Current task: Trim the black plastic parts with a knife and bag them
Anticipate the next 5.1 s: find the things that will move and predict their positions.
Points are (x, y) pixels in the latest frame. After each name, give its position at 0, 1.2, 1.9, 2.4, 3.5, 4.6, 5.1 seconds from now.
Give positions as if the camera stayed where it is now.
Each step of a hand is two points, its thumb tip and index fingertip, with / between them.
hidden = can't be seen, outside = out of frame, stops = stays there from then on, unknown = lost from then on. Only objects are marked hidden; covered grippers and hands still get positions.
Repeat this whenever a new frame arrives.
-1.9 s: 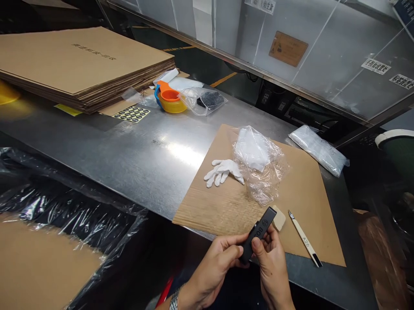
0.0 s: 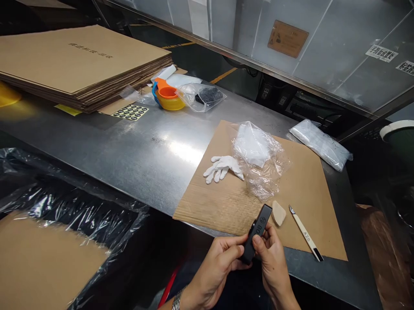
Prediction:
right hand: (255, 235)/(256, 221) (254, 231)/(255, 221) (254, 234)/(255, 222) (253, 237)/(256, 224) (257, 238)/(256, 220) (248, 242)/(257, 225) (254, 236)/(255, 223)

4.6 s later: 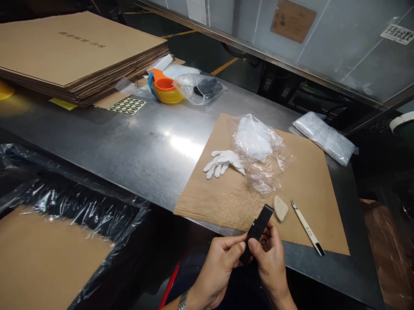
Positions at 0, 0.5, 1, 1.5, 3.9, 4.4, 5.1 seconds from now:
black plastic housing: (257, 232) (257, 231) (257, 231) (260, 231) (257, 204) stops
small clear plastic bag: hidden hidden hidden hidden (262, 159) (267, 163) (269, 176)
left hand: (251, 241)/(259, 237) (250, 237)/(260, 234) (250, 241)/(257, 236) (251, 254)/(254, 242) (247, 181)/(251, 173) (261, 154)/(268, 155) (274, 166)/(270, 176)
right hand: (250, 239)/(259, 221) (256, 232)/(257, 219) (259, 229)/(255, 222) (270, 227)/(255, 228) (270, 146)/(269, 146) (271, 160)/(268, 164) (271, 170)/(275, 176)

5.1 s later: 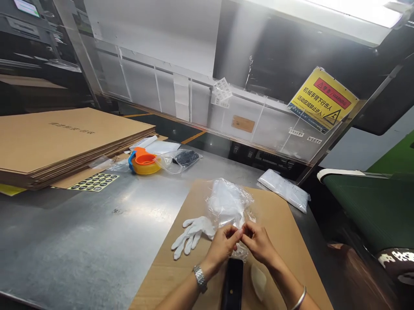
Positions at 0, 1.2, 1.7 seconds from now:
black plastic housing: (233, 284) outside outside
small clear plastic bag: (239, 241) (221, 283) (228, 290)
left hand: (241, 229)/(240, 240) (211, 276)/(211, 284) (219, 292)/(223, 295)
right hand: (240, 233)/(244, 239) outside outside

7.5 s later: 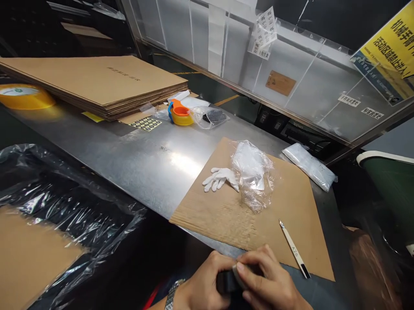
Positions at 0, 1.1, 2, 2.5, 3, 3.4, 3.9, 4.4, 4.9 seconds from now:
black plastic housing: (229, 283) (229, 267) (230, 277) (232, 267) (221, 253) (224, 262) (230, 270) (232, 274) (226, 250)
beige wedge-shaped pad: (239, 276) (261, 259) hidden hidden (230, 287) (261, 222) (266, 225) stops
cream-handled utility knife: (294, 250) (294, 250) (294, 250) (294, 250) (294, 250) (294, 250) (294, 250) (294, 250) (290, 240)
left hand: (241, 300)/(243, 301) (228, 228)/(246, 254) (233, 240)/(243, 234) (234, 235)/(250, 239) (218, 227)/(230, 240) (235, 244)/(232, 238) (229, 238)/(250, 262) (233, 241)/(253, 264) (224, 225)/(241, 237)
right hand: (240, 297)/(230, 268) (259, 270)/(258, 248) (244, 253)/(235, 236) unknown

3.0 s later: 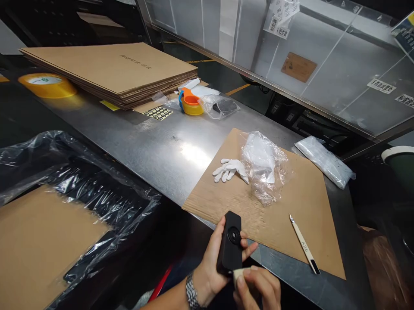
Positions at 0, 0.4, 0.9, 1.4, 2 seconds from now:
black plastic housing: (231, 243) (234, 252) (240, 260) (242, 264) (236, 241)
beige wedge-shaped pad: (240, 276) (271, 217) (277, 220) stops
cream-handled utility knife: (304, 245) (304, 245) (304, 245) (304, 245) (300, 236)
left hand: (228, 217)/(240, 231) (246, 236)/(243, 229) (239, 229)/(260, 254) (243, 233)/(263, 257) (234, 216)/(251, 230)
right hand: (242, 286)/(238, 281) (270, 220)/(271, 209) (261, 240)/(256, 227) (263, 240)/(259, 233) (296, 239)/(297, 241)

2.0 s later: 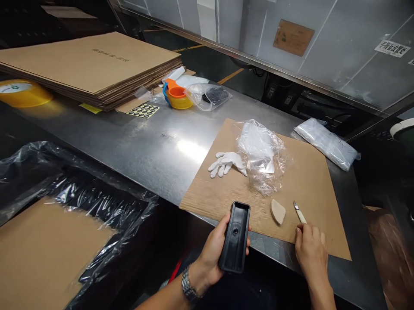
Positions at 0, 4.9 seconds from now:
black plastic housing: (235, 237) (221, 230)
cream-handled utility knife: (303, 224) (244, 273)
left hand: (232, 212)/(250, 224) (209, 209)/(217, 198)
right hand: (299, 227)/(301, 228) (238, 275)/(229, 260)

